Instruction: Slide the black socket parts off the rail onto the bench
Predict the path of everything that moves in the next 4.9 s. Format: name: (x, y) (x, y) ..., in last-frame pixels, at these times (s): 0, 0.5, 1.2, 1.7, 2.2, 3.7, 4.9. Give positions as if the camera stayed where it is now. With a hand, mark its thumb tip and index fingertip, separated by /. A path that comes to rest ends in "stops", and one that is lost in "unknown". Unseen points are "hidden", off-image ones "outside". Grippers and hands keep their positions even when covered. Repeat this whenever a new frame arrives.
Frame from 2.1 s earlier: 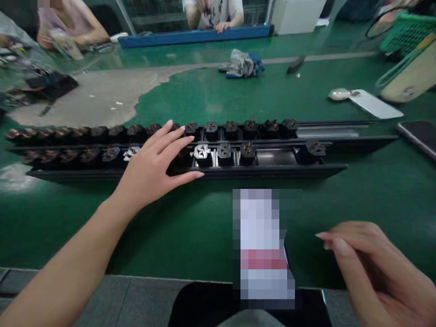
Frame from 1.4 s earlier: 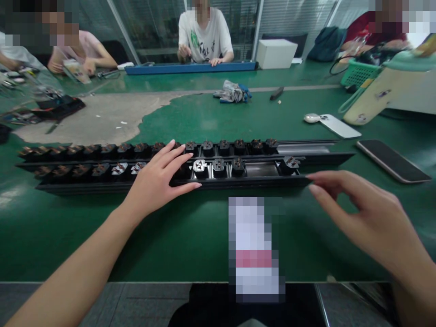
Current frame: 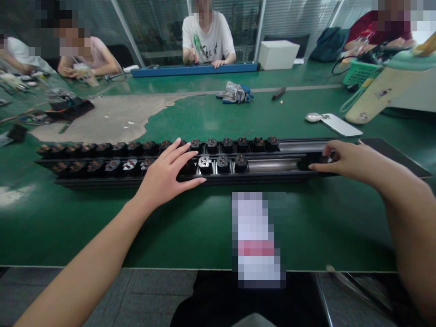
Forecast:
black socket part: (332, 159) (347, 165) (372, 181) stops
black socket part: (240, 163) (240, 163) (240, 163) (241, 163) (265, 161) (341, 166) (353, 182)
right hand: (310, 163)/(324, 159) (318, 167)/(342, 168) (234, 167)/(229, 149) (235, 168)/(237, 163) (254, 168)/(258, 164) (322, 173)/(328, 169) (214, 169)/(219, 164)

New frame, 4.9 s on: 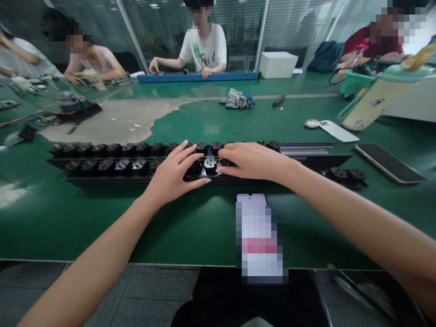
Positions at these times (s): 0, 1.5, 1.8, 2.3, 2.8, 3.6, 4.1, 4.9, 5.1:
black socket part: (227, 165) (299, 162) (317, 162) (340, 165) (330, 169) (332, 174) stops
black socket part with shiny top: (211, 165) (211, 165) (211, 165) (211, 165) (211, 165) (211, 165) (214, 166) (269, 164) (282, 165)
right hand: (220, 170)/(224, 165) (290, 168)/(290, 165) (308, 167)/(305, 163) (331, 170)/(327, 163) (318, 175)/(317, 171) (221, 170)/(220, 160) (208, 171)/(207, 165) (262, 172)/(263, 164) (274, 171)/(275, 164)

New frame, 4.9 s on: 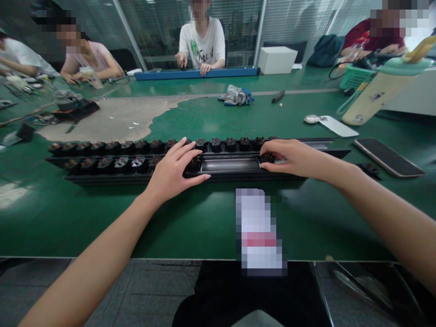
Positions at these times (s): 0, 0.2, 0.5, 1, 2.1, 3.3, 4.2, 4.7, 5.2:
black socket part with shiny top: (268, 159) (280, 160) (296, 159) (314, 159) (317, 166) stops
black socket part: (193, 165) (193, 165) (193, 165) (193, 165) (193, 165) (189, 163) (285, 159) (308, 157) (314, 158)
left hand: (207, 176)/(202, 154) (207, 176)/(202, 154) (207, 176)/(203, 154) (207, 176)/(203, 154) (207, 176)/(204, 152) (209, 180)/(180, 125) (207, 176)/(194, 133) stops
right hand: (261, 167)/(262, 160) (273, 166)/(274, 159) (289, 165)/(289, 158) (309, 164)/(309, 157) unknown

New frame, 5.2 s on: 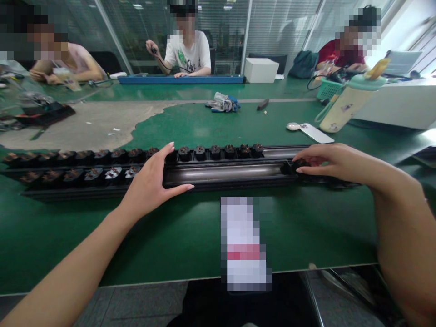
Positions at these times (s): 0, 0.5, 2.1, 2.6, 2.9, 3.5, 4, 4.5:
black socket part: (294, 167) (311, 165) (373, 181) stops
black socket part: hidden hidden hidden hidden hidden (160, 166) (225, 171) (246, 167)
left hand: (192, 185)/(176, 144) (192, 185)/(176, 144) (192, 187)/(176, 145) (191, 188)/(176, 146) (176, 175)/(167, 141) (143, 155)/(159, 153) (157, 159)/(165, 157) (161, 162)/(167, 159)
right hand: (298, 171)/(293, 163) (307, 169)/(304, 161) unknown

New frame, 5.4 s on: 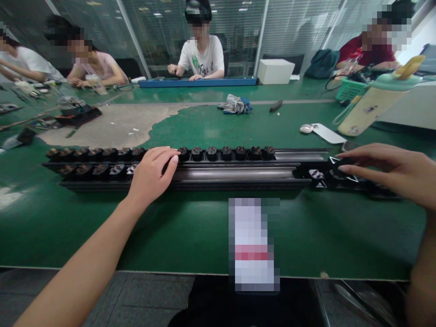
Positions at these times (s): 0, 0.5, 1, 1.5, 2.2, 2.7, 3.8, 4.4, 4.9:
black socket part: (343, 169) (336, 197) (355, 210) stops
black socket part: hidden hidden hidden hidden (203, 173) (245, 172) (304, 170) (315, 209) (326, 197)
left hand: (177, 159)/(182, 156) (173, 157)/(180, 156) (159, 158)/(152, 165) (163, 167)/(147, 171) (210, 167)/(197, 173) (239, 164)/(238, 172) (212, 172)/(217, 157) (212, 171)/(217, 162) (211, 170)/(218, 163)
right hand: (345, 170)/(338, 160) (332, 205)/(327, 194) (357, 220)/(353, 198) (334, 198)/(328, 190) (308, 184)/(305, 188) (255, 181)/(253, 164) (304, 174)/(307, 168) (313, 216)/(317, 209) (325, 206)/(327, 191)

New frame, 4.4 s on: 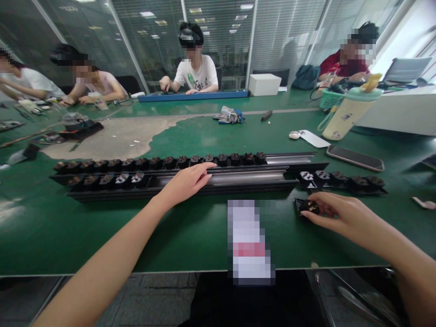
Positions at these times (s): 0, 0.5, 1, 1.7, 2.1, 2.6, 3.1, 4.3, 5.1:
black socket part: (306, 207) (316, 196) (317, 195) (318, 195) (318, 195) (318, 195) hidden hidden hidden
black socket part with shiny top: (138, 179) (138, 179) (138, 179) (183, 178) (232, 173) (295, 172) (308, 208) (308, 198) hidden
black socket part with shiny top: (122, 180) (122, 180) (122, 180) (122, 180) (122, 180) (122, 180) (122, 180) hidden (177, 179)
left hand: (210, 176)/(214, 168) (209, 176)/(216, 169) (139, 154)/(133, 163) (182, 174)/(173, 186) (183, 164)/(179, 173) (176, 168)/(166, 177) (179, 171)/(167, 181) unknown
right hand: (302, 213)/(307, 206) (314, 204)/(315, 190) (258, 197)/(250, 192) (200, 179)/(200, 172) (225, 180)/(227, 174) (291, 175)/(290, 169) (308, 215)/(301, 203) (323, 209)/(318, 192) (292, 195)/(285, 185)

